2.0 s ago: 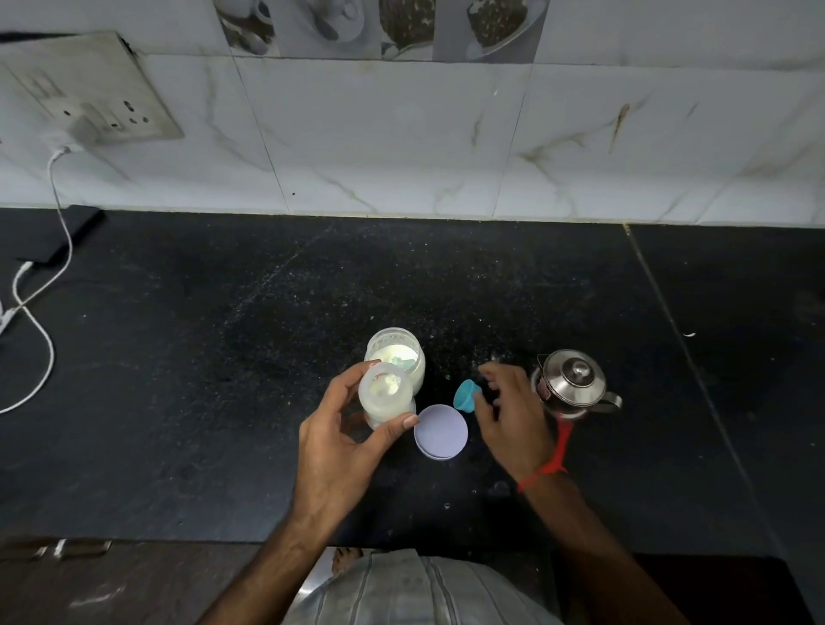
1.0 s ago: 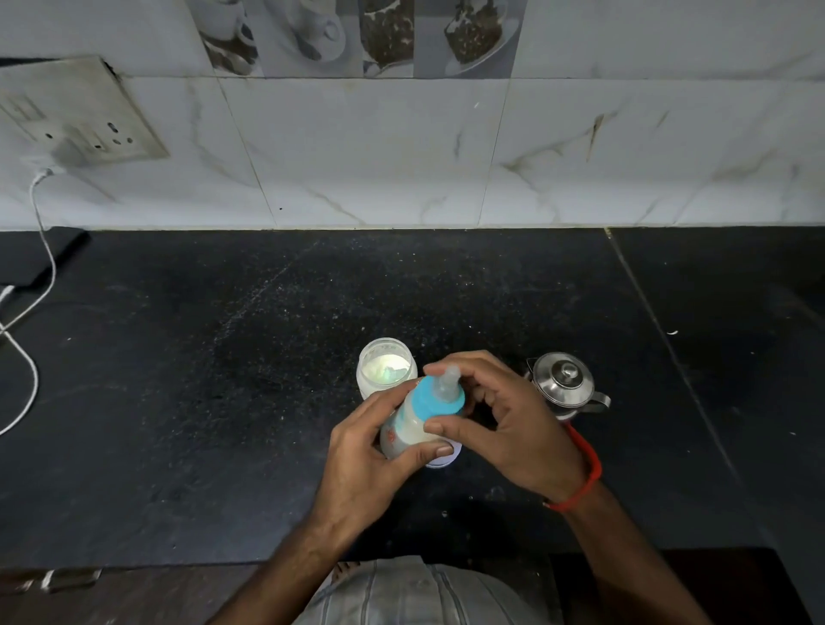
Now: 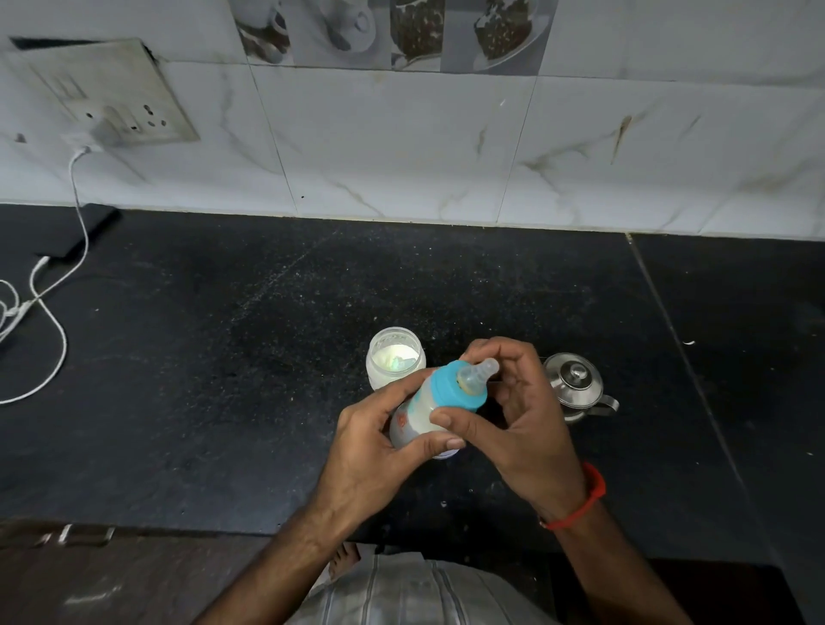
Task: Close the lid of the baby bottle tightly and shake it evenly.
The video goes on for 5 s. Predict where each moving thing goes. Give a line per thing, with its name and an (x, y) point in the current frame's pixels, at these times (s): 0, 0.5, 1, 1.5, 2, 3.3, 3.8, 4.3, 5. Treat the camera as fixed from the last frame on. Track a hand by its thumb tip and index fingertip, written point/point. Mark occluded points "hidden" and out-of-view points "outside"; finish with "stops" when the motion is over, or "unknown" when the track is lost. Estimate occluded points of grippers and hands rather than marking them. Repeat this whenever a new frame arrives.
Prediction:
clear baby bottle: (424, 414) (432, 443) (444, 455) (432, 442) (434, 441) (430, 444) (412, 398) (442, 418) (443, 415)
blue bottle cap with nipple: (460, 384) (459, 397) (471, 400) (456, 397) (454, 389) (448, 382) (445, 365) (462, 357) (465, 370)
left hand: (459, 430)/(437, 361) (454, 443)/(446, 388) (453, 446)/(457, 404) (445, 436)/(444, 384) (445, 427)/(450, 385) (431, 411)/(463, 402) (434, 410)/(439, 356) (456, 408)/(463, 375) (465, 411)/(466, 363)
right hand: (441, 414)/(471, 356) (440, 420)/(434, 371) (466, 425)/(447, 353) (495, 383)/(453, 361) (449, 421)/(449, 369) (442, 384)/(409, 357) (416, 388)/(425, 346) (417, 362)/(417, 361) (452, 385)/(436, 324)

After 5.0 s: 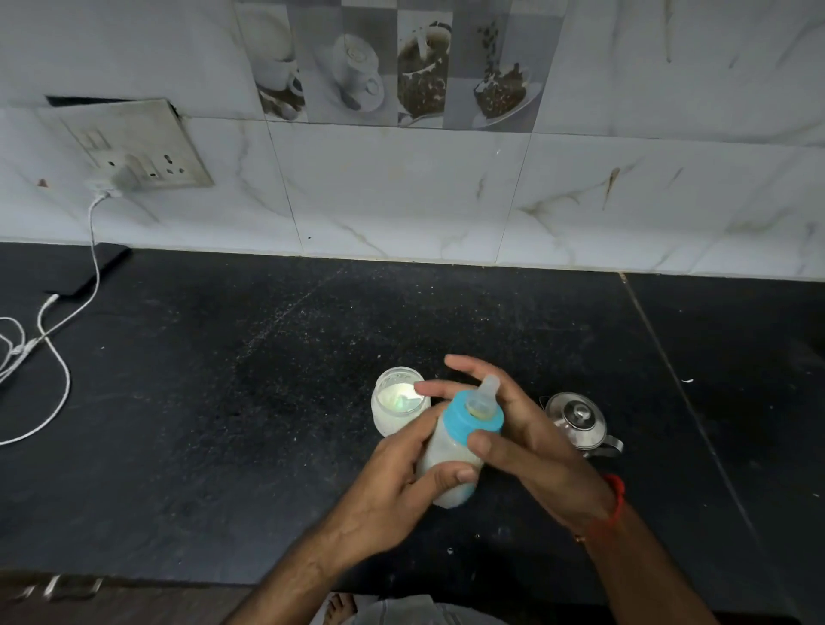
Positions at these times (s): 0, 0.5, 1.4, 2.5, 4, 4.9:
clear baby bottle: (452, 460) (433, 447) (437, 395) (442, 352) (482, 333) (519, 328)
blue bottle cap with nipple: (474, 415) (454, 398) (470, 367) (491, 308) (518, 285) (581, 278)
left hand: (475, 456)/(473, 407) (447, 440)/(458, 400) (464, 411)/(469, 360) (366, 339)/(374, 319) (401, 339)/(405, 319) (412, 355)/(411, 330)
right hand: (462, 431)/(445, 369) (446, 413)/(421, 372) (444, 370)/(440, 349) (459, 311)/(477, 281) (484, 293)/(503, 261) (531, 287)/(548, 250)

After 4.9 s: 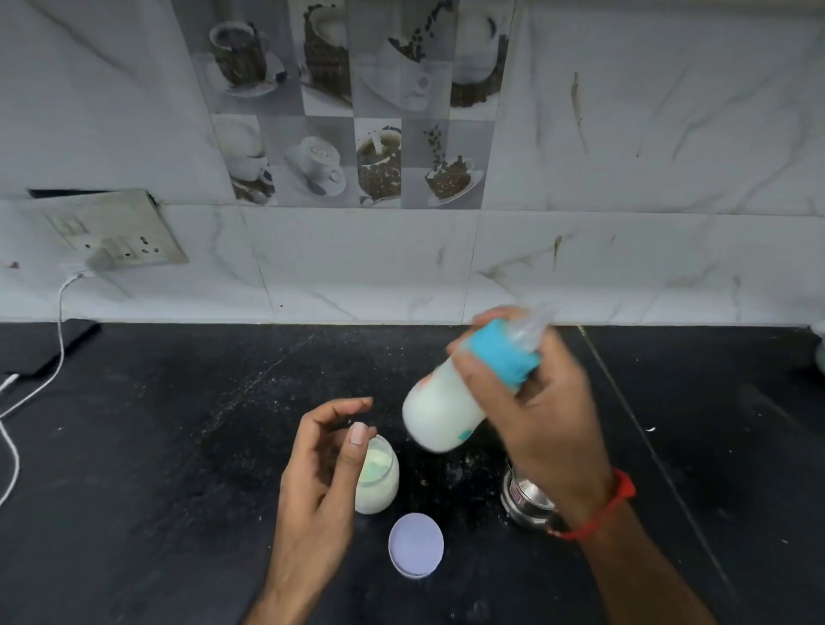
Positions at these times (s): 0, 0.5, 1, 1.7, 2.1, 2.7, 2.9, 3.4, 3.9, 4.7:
clear baby bottle: (452, 401) (429, 437) (416, 444) (452, 406) (439, 424) (453, 401) (444, 404) (434, 420) (446, 416) (464, 425)
blue bottle cap with nipple: (503, 353) (461, 386) (444, 390) (501, 353) (483, 372) (508, 364) (488, 359) (471, 376) (481, 372) (485, 387)
left hand: (361, 429)/(362, 403) (348, 411)/(351, 389) (333, 373)/(338, 355) (309, 323)/(344, 303) (319, 355)/(349, 347) (307, 356)/(326, 346) (321, 368)/(331, 353) (310, 365)/(319, 347) (305, 367)/(314, 346) (321, 371)/(328, 348)
right hand: (459, 364)/(476, 328) (420, 387)/(439, 355) (404, 401)/(426, 365) (452, 360)/(470, 336) (453, 377)/(467, 347) (467, 359)/(490, 338) (457, 356)/(475, 333) (436, 378)/(454, 347) (451, 374)/(466, 344) (448, 390)/(468, 359)

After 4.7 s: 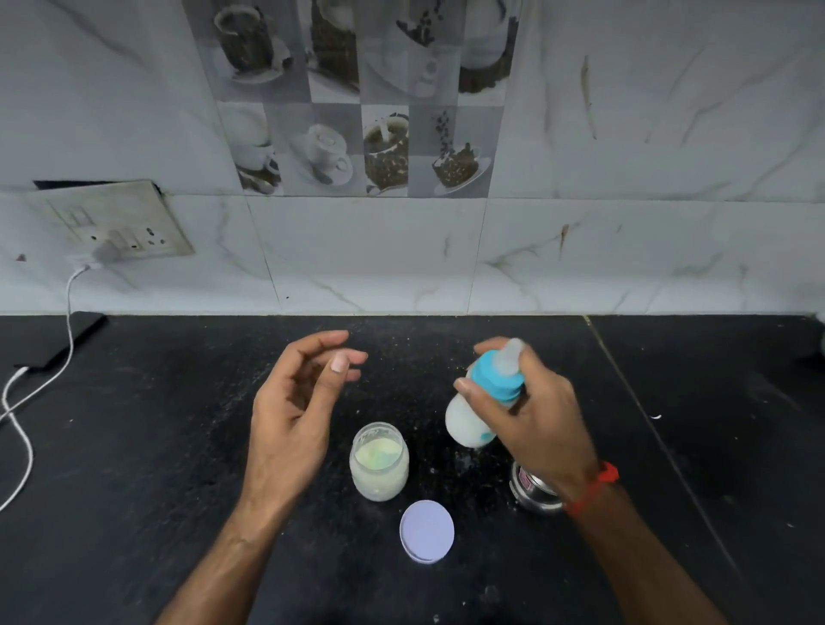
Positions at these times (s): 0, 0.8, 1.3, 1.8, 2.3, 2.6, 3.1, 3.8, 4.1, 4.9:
clear baby bottle: (478, 411) (487, 373) (490, 337) (492, 344) (513, 361) (515, 340) (513, 349) (566, 324) (556, 318) (529, 344)
blue bottle cap with nipple: (499, 374) (539, 323) (515, 259) (528, 273) (552, 307) (574, 295) (553, 298) (619, 254) (603, 239) (594, 283)
left hand: (336, 358)/(342, 336) (477, 419)/(456, 363) (432, 349)/(483, 366) (448, 354)/(500, 368) (348, 353)/(387, 339) (330, 342)/(368, 331) (343, 346)/(380, 337) (449, 372)/(458, 356) (455, 362)/(472, 342) (553, 405)/(504, 334)
right hand: (463, 377)/(481, 346) (514, 328)/(501, 309) (512, 309)/(485, 280) (528, 294)/(487, 273) (530, 330)/(557, 281) (519, 334)/(549, 287) (512, 338)/(539, 279) (591, 267)/(607, 237) (563, 263)/(590, 219) (576, 319)/(586, 224)

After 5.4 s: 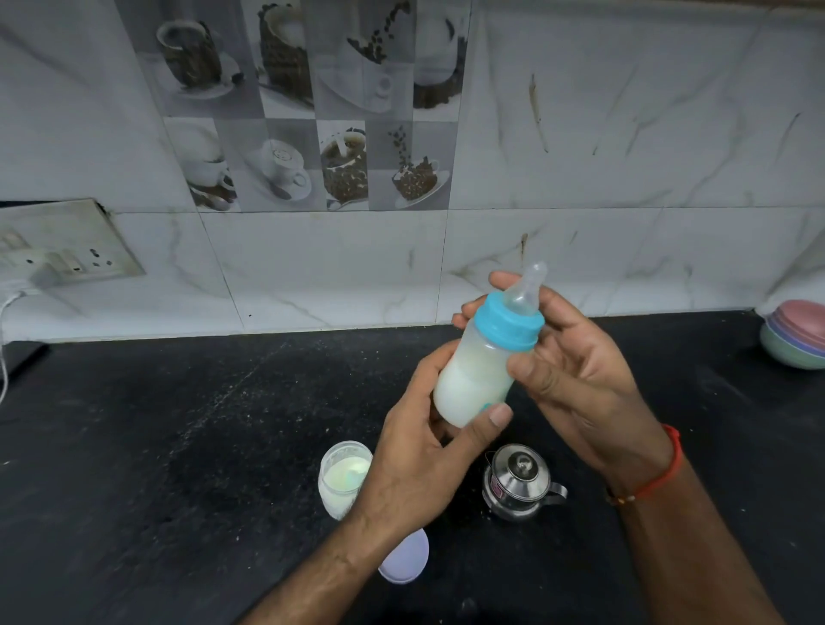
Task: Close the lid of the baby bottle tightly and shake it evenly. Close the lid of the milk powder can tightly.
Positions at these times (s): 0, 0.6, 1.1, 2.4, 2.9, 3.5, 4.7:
clear baby bottle: (478, 375) (428, 402) (411, 423) (397, 432) hidden hidden hidden
blue bottle cap with nipple: (511, 320) (442, 357) (416, 394) (404, 414) stops
clear milk powder jar: (346, 481) (346, 481) (346, 481) (283, 480) (294, 508) (309, 532) (261, 477)
round lavender lid: (405, 554) (405, 554) (405, 554) (383, 465) (318, 457) (338, 478) (277, 418)
left hand: (505, 414)/(475, 345) (445, 422)/(427, 376) (337, 434)/(318, 391) (330, 519)/(282, 450) (349, 531)/(299, 443) (362, 555)/(318, 453) (317, 494)/(262, 420)
right hand: (508, 359)/(492, 283) (424, 367)/(420, 348) (393, 409)/(409, 384) (377, 477)/(393, 441) (318, 488)/(334, 438) (314, 507)/(352, 456) (384, 469)/(372, 445)

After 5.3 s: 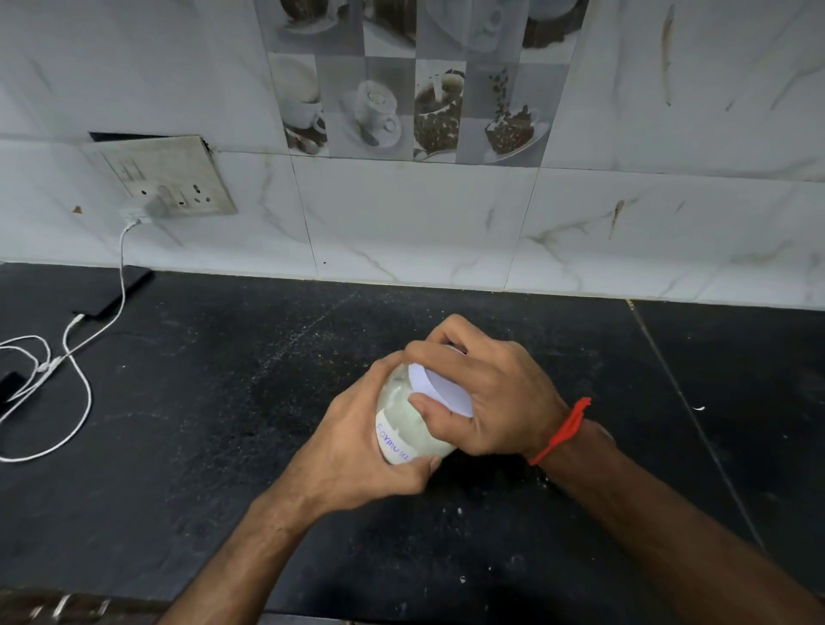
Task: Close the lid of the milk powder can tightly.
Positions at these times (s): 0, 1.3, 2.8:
clear baby bottle: hidden (477, 392) (447, 363)
blue bottle cap with nipple: hidden (483, 373) (450, 342)
clear milk powder jar: (409, 423) (393, 358) (385, 357)
round lavender lid: (441, 384) (386, 339) (382, 338)
small steel pot with lid: (583, 453) (583, 453) (529, 397)
left hand: (431, 464)/(424, 363) (413, 380)/(374, 332) (402, 380)/(369, 330)
right hand: (415, 391)/(408, 354) (461, 405)/(484, 364) (511, 414)/(532, 374)

